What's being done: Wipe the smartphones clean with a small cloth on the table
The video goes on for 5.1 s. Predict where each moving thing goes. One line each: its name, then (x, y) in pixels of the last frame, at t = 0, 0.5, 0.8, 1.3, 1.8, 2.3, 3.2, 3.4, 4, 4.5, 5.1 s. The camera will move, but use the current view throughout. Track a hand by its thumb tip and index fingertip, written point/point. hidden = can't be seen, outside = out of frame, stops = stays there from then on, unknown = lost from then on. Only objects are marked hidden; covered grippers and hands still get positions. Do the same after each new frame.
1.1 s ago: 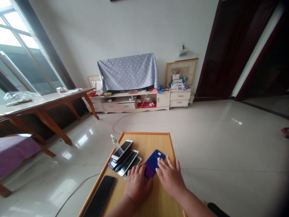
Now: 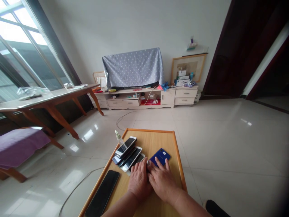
small white cloth: (148, 163) (154, 160) (163, 153) (164, 154) (165, 152) (165, 152) (158, 152) (160, 150) (150, 160) (156, 164) (163, 160)
left hand: (149, 176)/(147, 160) (151, 176)/(149, 162) (152, 177)/(150, 163) (152, 177)/(150, 163) (152, 177)/(150, 163) (152, 177)/(150, 163) (151, 177)/(150, 162) (151, 177)/(150, 162) (152, 176)/(150, 161) (153, 176)/(151, 162) (154, 176)/(152, 164)
right hand: (148, 174)/(145, 165) (154, 170)/(152, 161) (160, 163)/(160, 156) (161, 164)/(161, 157) (163, 163)/(163, 155) (162, 163)/(162, 155) (158, 161)/(156, 154) (159, 158)/(157, 151) (150, 170)/(146, 161) (157, 175)/(154, 164) (165, 171)/(160, 162)

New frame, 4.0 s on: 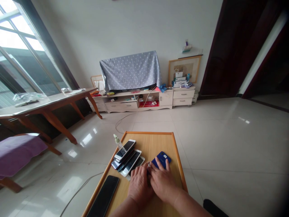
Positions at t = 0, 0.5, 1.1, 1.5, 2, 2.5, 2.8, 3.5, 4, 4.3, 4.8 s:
blue-purple smartphone: (159, 165) (159, 166) (159, 166) (159, 165) (157, 165) (158, 167) (156, 166) (159, 176) (158, 171) (158, 170) (156, 166)
small white cloth: (149, 164) (156, 167) (162, 163) (160, 165) (161, 162) (166, 159) (166, 162) (166, 192) (161, 180) (158, 171) (158, 166)
left hand: (152, 181)/(150, 165) (154, 181)/(151, 166) (154, 181)/(152, 168) (154, 180)/(152, 168) (153, 181)/(152, 168) (150, 180)/(152, 168) (149, 177)/(151, 169) (152, 175)/(153, 174) (163, 195)/(156, 171) (155, 184)/(156, 171) (153, 182)/(152, 168)
right hand: (150, 175)/(146, 165) (158, 179)/(154, 168) (165, 175)/(160, 165) (163, 175)/(158, 167) (163, 164)/(159, 160) (169, 159)/(166, 153) (170, 163)/(163, 155) (169, 182)/(167, 181) (162, 175)/(160, 172) (162, 171)/(160, 169) (163, 168)/(159, 167)

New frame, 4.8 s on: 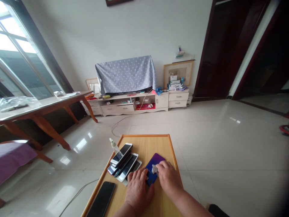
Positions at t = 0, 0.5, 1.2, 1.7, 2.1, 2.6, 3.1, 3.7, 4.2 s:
small white cloth: (154, 169) (156, 166) (159, 165) (151, 173) (159, 164) (162, 160) (158, 162) (150, 167) (148, 166)
right hand: (159, 170)/(155, 170) (160, 172)/(156, 163) (162, 167)/(159, 168) (152, 184)/(149, 174) (159, 172)/(157, 166) (162, 167)/(160, 161) (158, 170)/(157, 162) (152, 175)/(149, 166) (151, 173)/(148, 165)

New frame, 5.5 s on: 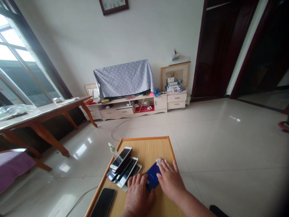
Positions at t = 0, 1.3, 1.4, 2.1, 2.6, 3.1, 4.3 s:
small white cloth: (159, 162) (163, 164) (165, 163) (155, 172) (148, 174) (147, 173) (145, 172)
right hand: (158, 174)/(158, 164) (164, 180)/(162, 169) (165, 179)/(164, 168) (158, 187)/(154, 176) (151, 188)/(148, 177) (148, 189)/(145, 176) (148, 184)/(145, 172)

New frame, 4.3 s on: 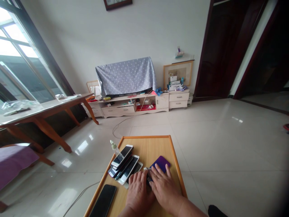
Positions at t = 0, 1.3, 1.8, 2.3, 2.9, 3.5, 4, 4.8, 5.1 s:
small white cloth: (147, 171) (148, 171) (147, 170) (150, 163) (153, 159) (149, 168) (151, 168) (159, 162) (156, 166)
right hand: (150, 182)/(147, 170) (148, 184)/(144, 172) (148, 181)/(143, 170) (153, 174)/(149, 165) (154, 171)/(152, 162) (152, 180)/(149, 170) (153, 181)/(149, 170) (160, 175)/(158, 166) (157, 180)/(155, 170)

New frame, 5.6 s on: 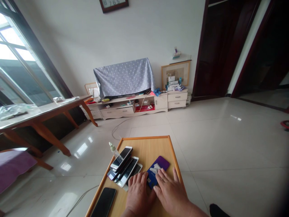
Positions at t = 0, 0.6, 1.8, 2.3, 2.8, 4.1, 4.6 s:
small white cloth: (155, 169) (161, 164) (161, 164) (157, 168) (155, 170) (161, 160) (160, 160)
right hand: (155, 186)/(154, 173) (159, 178)/(158, 170) (159, 182)/(159, 169) (158, 182)/(155, 173) (156, 181)/(154, 174) (160, 171)/(159, 166) (160, 171)/(158, 166)

